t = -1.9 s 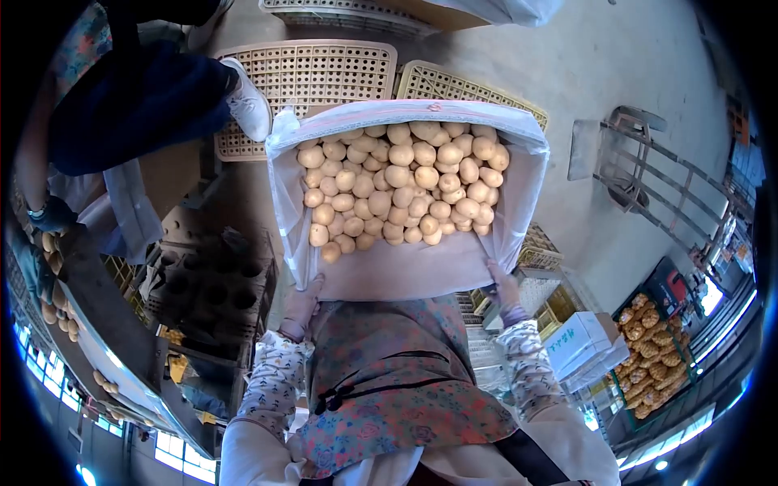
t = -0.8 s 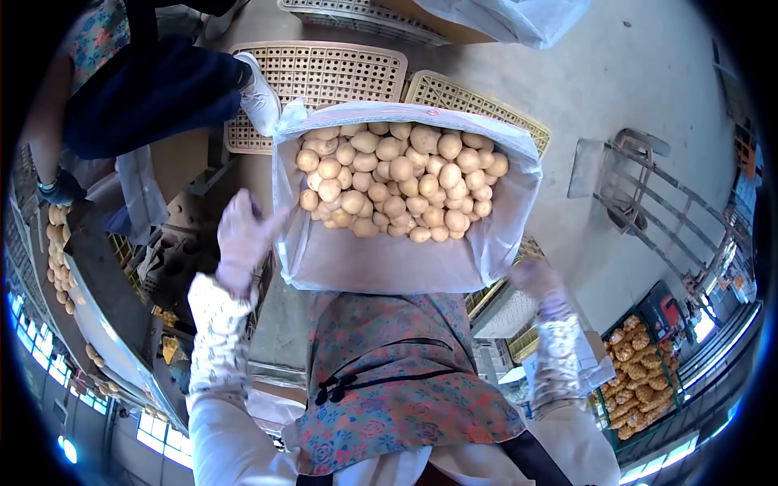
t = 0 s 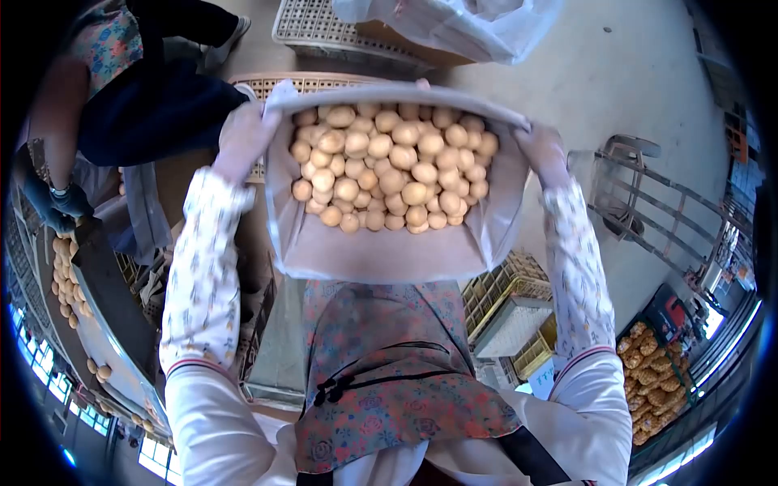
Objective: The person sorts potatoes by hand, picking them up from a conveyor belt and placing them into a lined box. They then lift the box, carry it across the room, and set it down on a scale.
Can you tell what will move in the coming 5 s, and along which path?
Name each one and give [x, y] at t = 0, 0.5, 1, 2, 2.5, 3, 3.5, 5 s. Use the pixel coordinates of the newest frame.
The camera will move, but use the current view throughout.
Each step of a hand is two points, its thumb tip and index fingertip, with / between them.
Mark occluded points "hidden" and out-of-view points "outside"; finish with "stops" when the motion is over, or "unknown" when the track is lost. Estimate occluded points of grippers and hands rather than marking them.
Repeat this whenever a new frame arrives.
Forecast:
lined cardboard box of potatoes: [394, 180] [394, 221] [387, 201] [384, 193] [382, 192] stops
left hand: [275, 111]/[267, 116] [273, 224]/[264, 216] [267, 150]/[254, 153] [256, 126]/[245, 127] [300, 127]/[271, 105] [291, 114]/[273, 107] [294, 112]/[279, 113] [378, 256]/[381, 242]
right hand: [516, 127]/[523, 129] [511, 220]/[520, 211] [503, 133]/[514, 136] [502, 238]/[495, 243] [472, 121]/[492, 106] [441, 136]/[463, 109] [306, 173]/[297, 158] [406, 263]/[358, 243]

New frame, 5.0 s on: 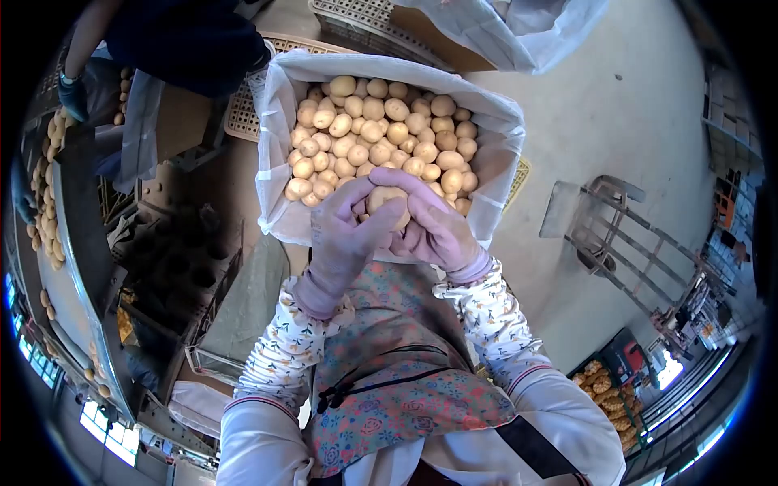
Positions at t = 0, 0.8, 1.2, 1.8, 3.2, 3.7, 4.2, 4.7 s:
round yellow potato: [387, 204] [155, 296] hidden hidden hidden hidden hidden hidden
round yellow potato: hidden hidden hidden hidden hidden [318, 135] [374, 147] [421, 192]
left hand: [390, 198]/[391, 189] [93, 348]/[79, 343] [85, 329]/[82, 330] [96, 335]/[91, 330] [269, 116]/[262, 110] [270, 113]/[264, 116] [374, 161]/[370, 113] [424, 199]/[429, 155]
right hand: [424, 200]/[373, 178] [156, 307]/[148, 297] [99, 442]/[87, 446] [168, 303]/[151, 273] [322, 150]/[323, 128] [320, 158]/[309, 116] [385, 168]/[369, 147] [436, 174]/[415, 149]

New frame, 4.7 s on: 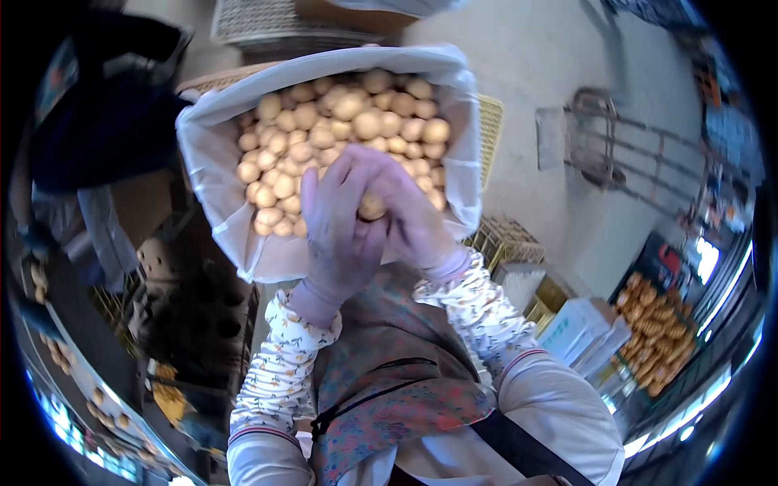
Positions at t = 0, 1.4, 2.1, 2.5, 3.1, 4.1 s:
left hand: [379, 208]/[365, 160] [311, 235]/[297, 213] [206, 138]/[201, 133] stops
right hand: [379, 179]/[351, 157] [406, 216]/[411, 201] [300, 143]/[300, 121] [281, 192]/[279, 180] [281, 155]/[279, 144] [296, 172]/[282, 142]

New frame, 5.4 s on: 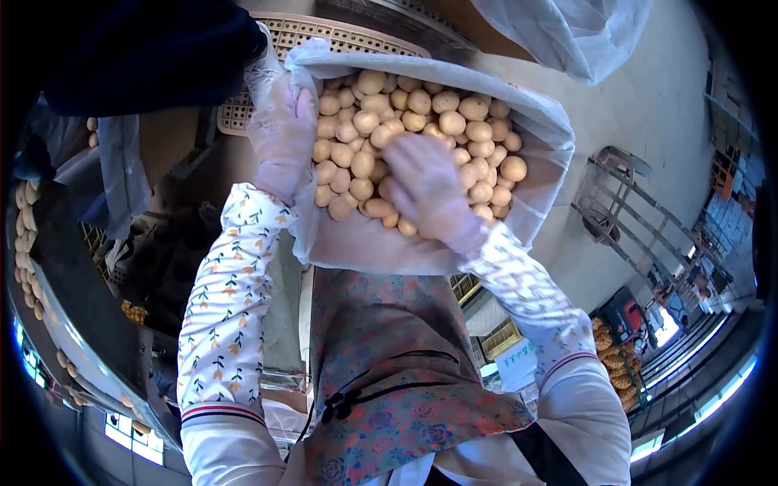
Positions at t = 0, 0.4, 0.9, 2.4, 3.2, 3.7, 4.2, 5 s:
right hand: [400, 182]/[399, 157] [319, 156]/[324, 133] [338, 194]/[332, 165] [435, 177]/[430, 164] [412, 227]/[422, 211] [313, 173]/[319, 152] [369, 225]/[371, 211] [460, 258]/[468, 231]

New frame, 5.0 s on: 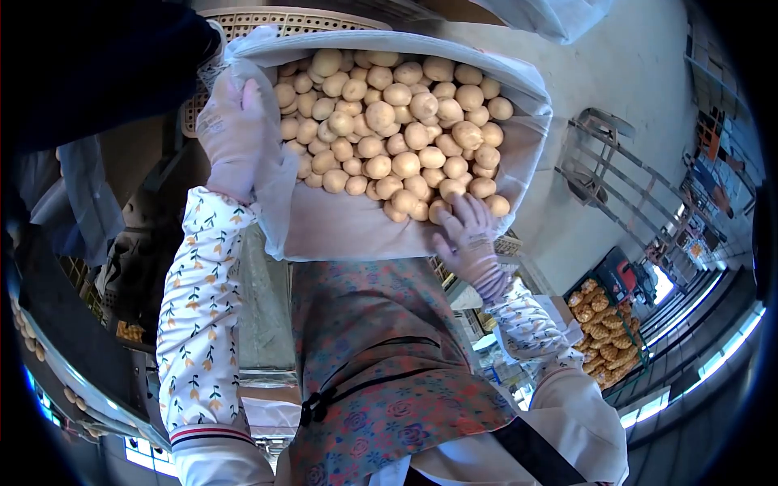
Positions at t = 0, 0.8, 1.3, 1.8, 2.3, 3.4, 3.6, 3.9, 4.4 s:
lined cardboard box of potatoes: [389, 143] [404, 143] [399, 148] [400, 150] [417, 190] [317, 230] [317, 230] [317, 230] [397, 155]
round yellow potato: hidden hidden [407, 185] [368, 184] [436, 308] hidden hidden hidden hidden
left hand: [252, 81]/[237, 72] [253, 79]/[241, 71] [249, 80]/[234, 72] [250, 80]/[236, 71] [267, 190]/[249, 165] [233, 346]/[233, 339] [220, 347]/[221, 340] [215, 314]/[208, 300] [247, 114]/[233, 121]
right hand: [439, 237]/[444, 208] [416, 148]/[426, 119] [403, 195]/[390, 157] [359, 208]/[346, 163] [452, 324]/[407, 276] unknown

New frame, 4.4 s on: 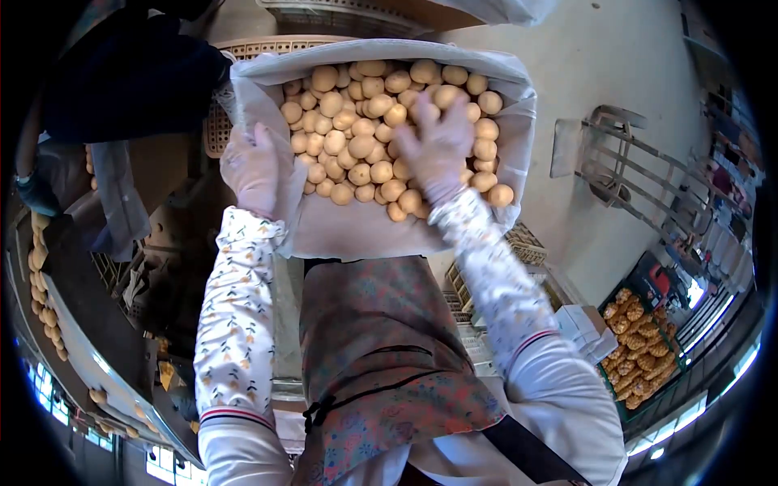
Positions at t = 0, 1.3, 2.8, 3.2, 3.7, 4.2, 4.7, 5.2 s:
lined cardboard box of potatoes: [389, 146] [396, 143] [456, 172] [473, 182] [449, 168] [455, 169] [426, 152] [412, 214]
left hand: [260, 124]/[249, 133] [258, 125]/[241, 131] [303, 252]/[283, 235] [385, 79]/[373, 26] [370, 56]/[343, 56] [349, 63]/[330, 42] [326, 58]/[299, 64] [307, 142]/[284, 136]
right hand: [400, 127]/[425, 95] [503, 205]/[509, 203] [519, 136]/[515, 146] [527, 130]/[522, 131] [521, 124]/[516, 124] [519, 115]/[515, 120] [493, 83]/[489, 81] [498, 130]/[498, 123]

